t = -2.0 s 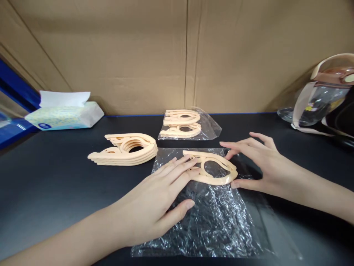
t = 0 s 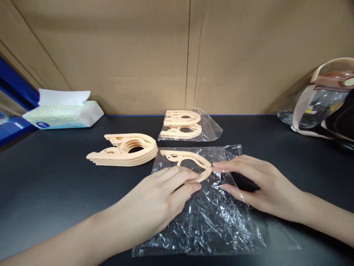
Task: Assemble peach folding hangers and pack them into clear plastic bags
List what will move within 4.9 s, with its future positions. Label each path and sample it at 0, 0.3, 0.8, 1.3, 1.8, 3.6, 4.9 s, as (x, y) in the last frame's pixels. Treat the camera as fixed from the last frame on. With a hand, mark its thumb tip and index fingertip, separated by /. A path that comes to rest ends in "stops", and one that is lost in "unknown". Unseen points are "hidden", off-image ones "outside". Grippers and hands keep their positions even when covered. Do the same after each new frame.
left hand: (188, 193)/(202, 189) (188, 195)/(203, 190) (182, 183)/(204, 168) (134, 141)/(139, 113) (167, 189)/(163, 195) (166, 184)/(181, 186) (133, 160)/(133, 123)
right hand: (224, 182)/(213, 168) (225, 182)/(212, 168) (228, 177)/(215, 155) (235, 179)/(216, 156) (229, 185)/(213, 155) stops

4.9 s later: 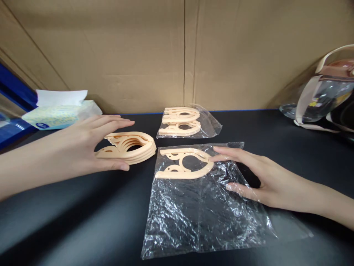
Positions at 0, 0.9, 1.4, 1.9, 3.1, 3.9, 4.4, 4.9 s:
peach folding hanger: (124, 145) (124, 145) (177, 184) (203, 195) (205, 189) (204, 193) stops
left hand: (131, 159)/(129, 122) (130, 155)/(128, 126) (173, 192)/(180, 149) (194, 210)/(192, 166) (182, 201)/(187, 163) (185, 212)/(185, 163) (185, 214)/(185, 163) (183, 215)/(188, 163)
right hand: (227, 184)/(210, 151) (244, 158)/(229, 139) (233, 177)/(224, 171) (232, 201)/(248, 208) (229, 195)/(244, 198) stops

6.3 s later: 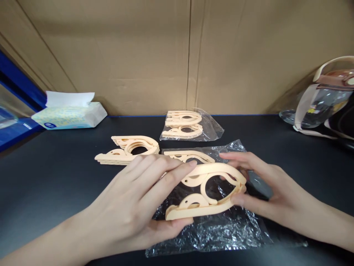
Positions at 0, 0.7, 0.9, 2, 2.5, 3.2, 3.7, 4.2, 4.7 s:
peach folding hanger: (205, 191) (207, 188) (207, 191) (243, 171) (243, 183) (244, 194) (238, 201) (211, 207) (201, 208)
left hand: (187, 207)/(192, 166) (184, 199)/(192, 163) (185, 203)/(192, 167) (197, 219)/(197, 158) (162, 188)/(168, 206) (163, 196)/(161, 210) (148, 197)/(148, 207) (154, 204)/(147, 208) (151, 176)/(155, 178)
right hand: (226, 193)/(216, 158) (228, 186)/(217, 163) (229, 188)/(217, 167) (247, 189)/(240, 136) unknown

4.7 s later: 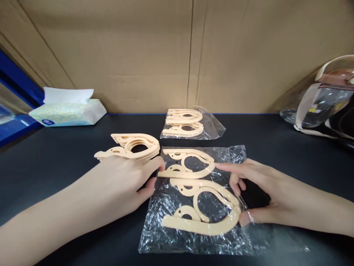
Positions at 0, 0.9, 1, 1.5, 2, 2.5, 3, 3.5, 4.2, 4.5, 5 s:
peach folding hanger: (202, 206) (193, 211) stops
peach folding hanger: (128, 146) (128, 146) (128, 146) (128, 146) (128, 146) (128, 146) (129, 146) (169, 148) (207, 186) (207, 182) (207, 181)
clear plastic bag: (201, 199) (202, 202) (202, 202) (207, 204) stops
left hand: (152, 173)/(155, 176) (151, 172)/(155, 181) (150, 172)/(155, 181) (145, 165)/(156, 164) (136, 152)/(135, 120) (129, 144)/(133, 120) (128, 148)/(133, 124) (162, 166)/(163, 125) (199, 207)/(202, 157) (193, 199)/(193, 148) (183, 188)/(189, 152)
right hand: (234, 216)/(210, 169) (229, 202)/(210, 159) (229, 203)/(209, 160) (234, 184)/(217, 159) (251, 166)/(234, 150) (257, 164)/(241, 151) (255, 166)/(240, 152) (247, 176)/(235, 161) (241, 188)/(249, 201) (241, 187)/(242, 197) (243, 187)/(239, 196)

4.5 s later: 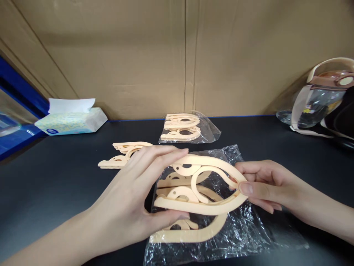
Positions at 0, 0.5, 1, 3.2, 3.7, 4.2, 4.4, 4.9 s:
peach folding hanger: (200, 185) (200, 183) (207, 198) (248, 177) (220, 178) (202, 179) (199, 178) (196, 180)
clear plastic bag: (204, 208) (204, 208) (204, 208) (209, 212) (217, 214) (218, 211) stops
left hand: (189, 201)/(187, 153) (180, 191)/(184, 156) (192, 205)/(197, 170) (158, 165)/(171, 163) (161, 168)/(173, 167) (166, 170)/(173, 172) (167, 170)/(175, 160) (165, 170)/(171, 171)
right hand: (232, 189)/(237, 199) (235, 189)/(233, 198) (229, 210)/(219, 184) (248, 183)/(251, 160) (236, 191)/(243, 169) (222, 189)/(240, 174) (222, 184)/(240, 172) (218, 182)/(235, 171)

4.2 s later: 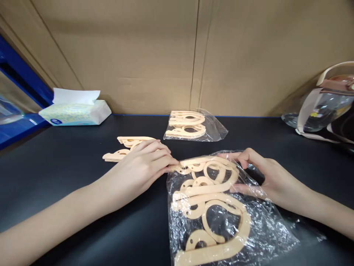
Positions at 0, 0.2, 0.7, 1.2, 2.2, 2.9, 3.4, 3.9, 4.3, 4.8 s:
peach folding hanger: (207, 177) (204, 176) (201, 177) (199, 176) (198, 175) (198, 173) (198, 171) stops
peach folding hanger: (127, 148) (127, 148) (127, 148) (127, 148) (127, 148) (127, 148) (127, 148) (127, 148) (140, 148) (162, 133)
left hand: (173, 166)/(178, 168) (174, 166)/(181, 157) (172, 166)/(177, 167) (168, 161)/(179, 161) (181, 190)/(188, 162) (180, 202)/(196, 164) (178, 193)/(195, 161) (135, 151)/(138, 124) (134, 146)/(138, 132) (150, 143)/(154, 120)
right hand: (229, 188)/(248, 173) (228, 182)/(248, 171) (224, 181)/(242, 170) (222, 179)/(240, 170) (227, 179)/(244, 175) (226, 199)/(240, 179) (229, 191)/(240, 176) (244, 164)/(240, 167) (245, 163)/(239, 165) (259, 152)/(249, 144)

